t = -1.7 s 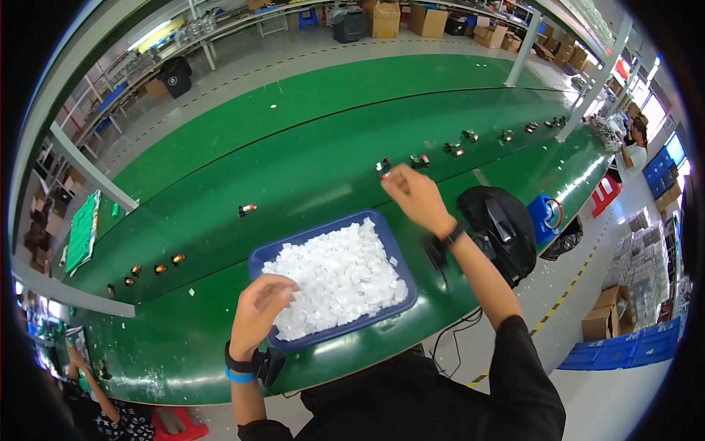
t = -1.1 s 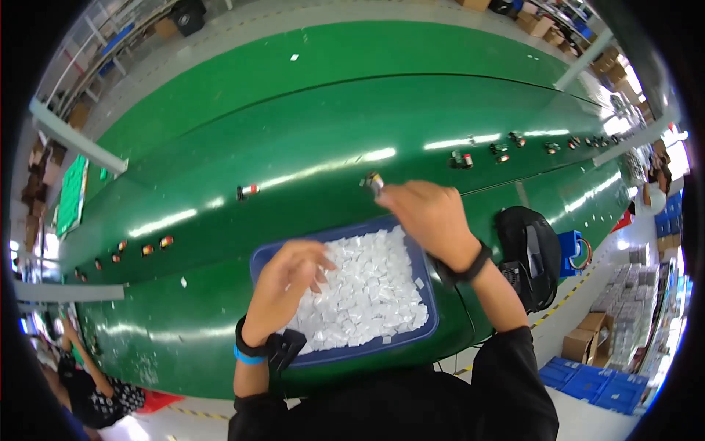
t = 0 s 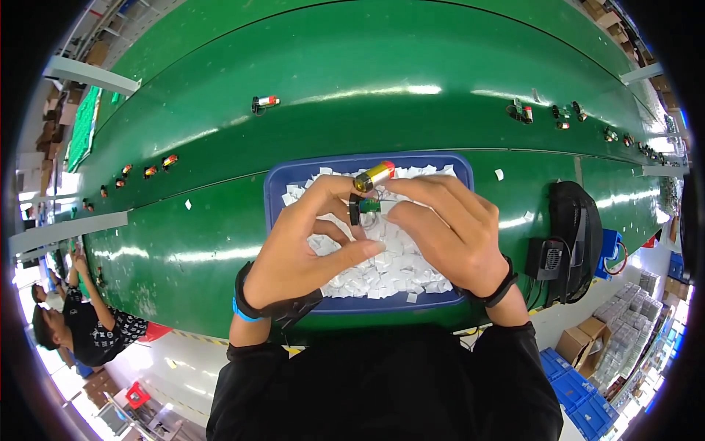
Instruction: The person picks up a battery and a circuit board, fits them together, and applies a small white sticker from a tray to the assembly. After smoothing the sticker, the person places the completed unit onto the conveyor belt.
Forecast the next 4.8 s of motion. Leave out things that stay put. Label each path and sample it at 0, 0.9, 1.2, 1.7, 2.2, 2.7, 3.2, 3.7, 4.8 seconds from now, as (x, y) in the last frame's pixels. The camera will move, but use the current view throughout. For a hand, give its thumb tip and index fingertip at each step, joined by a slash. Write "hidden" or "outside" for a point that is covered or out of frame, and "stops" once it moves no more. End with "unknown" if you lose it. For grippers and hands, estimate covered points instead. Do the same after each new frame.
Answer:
battery and circuit board assembly: (369, 190) (389, 211) (381, 222) (380, 219) (379, 212) (387, 215) (395, 222) (397, 223) (363, 136)
left hand: (375, 235)/(365, 192) (374, 223)/(376, 210) (374, 216)/(383, 210) (369, 221)/(388, 202) (388, 240)/(394, 204) (386, 240)/(381, 197) (395, 247)/(388, 205) (390, 241)/(392, 204) (358, 143)/(357, 148)
right hand: (397, 215)/(404, 208) (397, 223)/(395, 200) (399, 241)/(398, 222) (409, 236)/(404, 221) (410, 227)/(403, 215) (397, 246)/(420, 210) (413, 237)/(426, 210) (408, 237)/(410, 211) (500, 110)/(502, 98)

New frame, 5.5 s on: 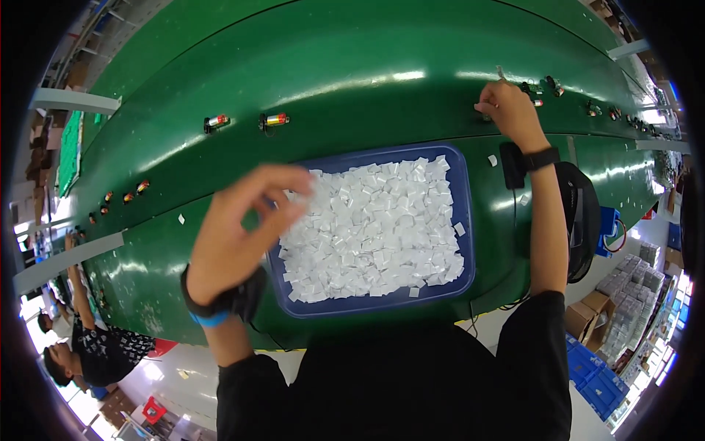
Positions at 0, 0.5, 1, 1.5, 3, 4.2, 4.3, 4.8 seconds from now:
battery and circuit board assembly: (487, 110) (378, 247) (371, 249) (369, 245) (398, 275) (390, 269) (387, 267) (384, 267)
left hand: (295, 200)/(300, 170) (364, 263)/(373, 273) (370, 277)/(368, 252) (359, 267)/(366, 249) (383, 305)/(389, 278) (383, 284)/(397, 259) (381, 283)/(395, 256) (392, 287)/(389, 252)
right hand: (479, 104)/(484, 97) (392, 277)/(390, 268) (387, 269)/(393, 261) (409, 244)/(417, 230) (404, 282)/(403, 255) (418, 284)/(409, 267) (419, 282)/(408, 264) (411, 282)/(407, 268)

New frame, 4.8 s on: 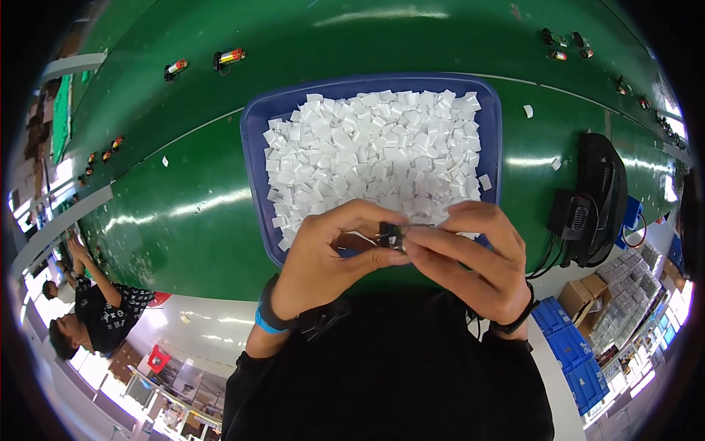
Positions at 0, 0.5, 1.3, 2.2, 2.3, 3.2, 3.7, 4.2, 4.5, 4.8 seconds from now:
battery and circuit board assembly: (391, 236) (404, 234) (447, 237) (428, 219) (425, 219) (446, 184) (458, 198) (303, 27) outside outside
battery and circuit board assembly: (554, 45) (554, 45) (554, 45) (554, 45) (554, 45) (554, 45) (554, 45) (554, 45) (558, 45) (513, 53)
left hand: (398, 261)/(400, 218) (396, 258)/(383, 214) (408, 238)/(421, 224) (411, 241)/(422, 208) (409, 237)/(420, 207) (421, 196)/(432, 181) (429, 206)/(439, 201) (302, 29)/(294, 29) (284, 55)/(274, 35) (386, 136)/(399, 125)
right hand: (423, 260)/(420, 246) (400, 271)/(430, 232) (418, 256)/(437, 238) (417, 247)/(430, 212) (418, 247)/(428, 213) (439, 223)/(449, 205) (448, 223)/(447, 216) (551, 39)/(549, 27) (554, 54)/(556, 45) (531, 102)/(534, 101)

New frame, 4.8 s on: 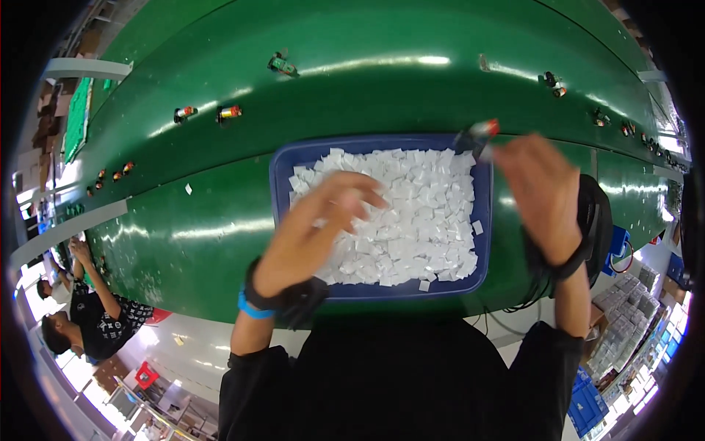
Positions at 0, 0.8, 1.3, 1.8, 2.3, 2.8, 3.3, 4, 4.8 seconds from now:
battery and circuit board assembly: (476, 136) (415, 239) (414, 246) (419, 250) (405, 262) (405, 263) (408, 269) (393, 259) (380, 240)
left hand: (362, 203)/(375, 189) (397, 271)/(408, 242) (396, 257)/(409, 248) (393, 258)/(395, 251) (391, 236)/(414, 240) (392, 263)/(408, 250) (393, 261)/(409, 253) (380, 279)/(399, 247) (374, 261)/(371, 223)
right hand: (507, 160)/(509, 160) (425, 257)/(433, 245) (433, 264)/(439, 250) (421, 260)/(422, 234) (413, 284)/(422, 267) (416, 281)/(420, 271) (419, 286)/(425, 274) (419, 271)/(419, 268) (409, 268)/(433, 245)

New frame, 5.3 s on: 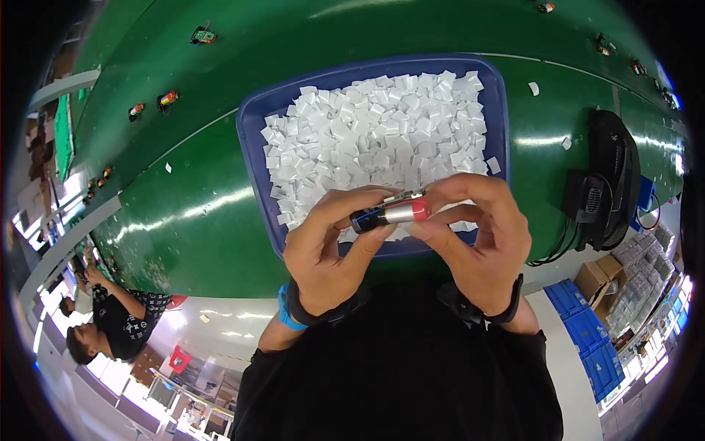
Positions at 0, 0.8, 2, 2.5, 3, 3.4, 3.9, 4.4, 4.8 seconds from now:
battery and circuit board assembly: (390, 212) (420, 219) (423, 207) (409, 186) (276, 23) outside stops
battery and circuit board assembly: (545, 6) (545, 6) (545, 6) (519, 7) (508, 8) (477, 107) (442, 181) (450, 172) (446, 178)
left hand: (390, 231)/(375, 191) (415, 240)/(401, 200) (410, 223)/(418, 195) (402, 203)/(397, 189) (279, 18)/(254, 11) (393, 112)/(406, 125) (437, 223)/(430, 189) (435, 193)/(431, 176) (428, 195)/(422, 188)
right hand: (412, 228)/(435, 191) (430, 228)/(438, 197) (429, 227)/(444, 194) (422, 223)/(420, 181) (512, 6)/outside (505, 129)/(504, 122) (458, 212)/(457, 189) (455, 197)/(462, 179) (459, 218)/(466, 200)

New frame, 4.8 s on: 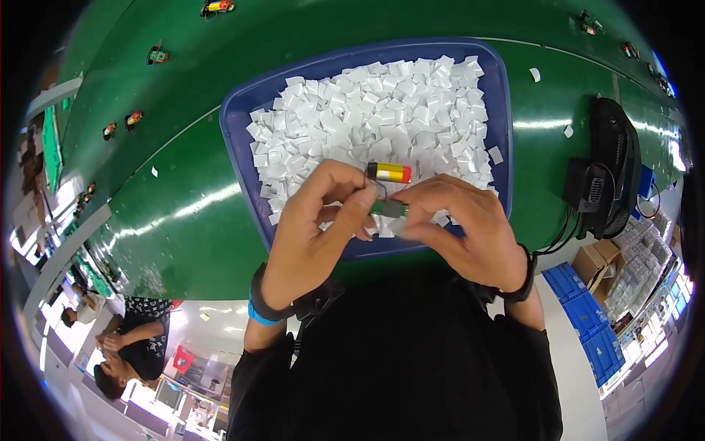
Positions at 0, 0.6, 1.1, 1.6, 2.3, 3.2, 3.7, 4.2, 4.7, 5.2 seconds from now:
battery and circuit board assembly: (388, 189) (409, 205) (412, 204) (404, 198) (405, 205) (415, 211) (383, 192) (294, 48) (266, 4) (266, 4)
battery and circuit board assembly: (590, 24) (590, 24) (590, 24) (590, 24) (590, 24) (590, 24) (590, 24) (590, 24) (566, 26) (408, 203)
left hand: (375, 203)/(369, 195) (384, 209)/(386, 191) (399, 209)/(406, 175) (400, 222)/(410, 187) (405, 227)/(381, 181) (404, 224)/(403, 192) (387, 213)/(377, 175) (283, 59)/(282, 47) (258, 80)/(260, 61) (406, 225)/(410, 193)
right hand: (413, 223)/(417, 205) (411, 218)/(418, 186) (435, 233)/(425, 222) (435, 225)/(429, 212) (429, 242)/(457, 197) (426, 220)/(454, 176) (422, 224)/(406, 196) (517, 75)/(509, 36) (570, 30)/(573, 13) (439, 231)/(430, 219)

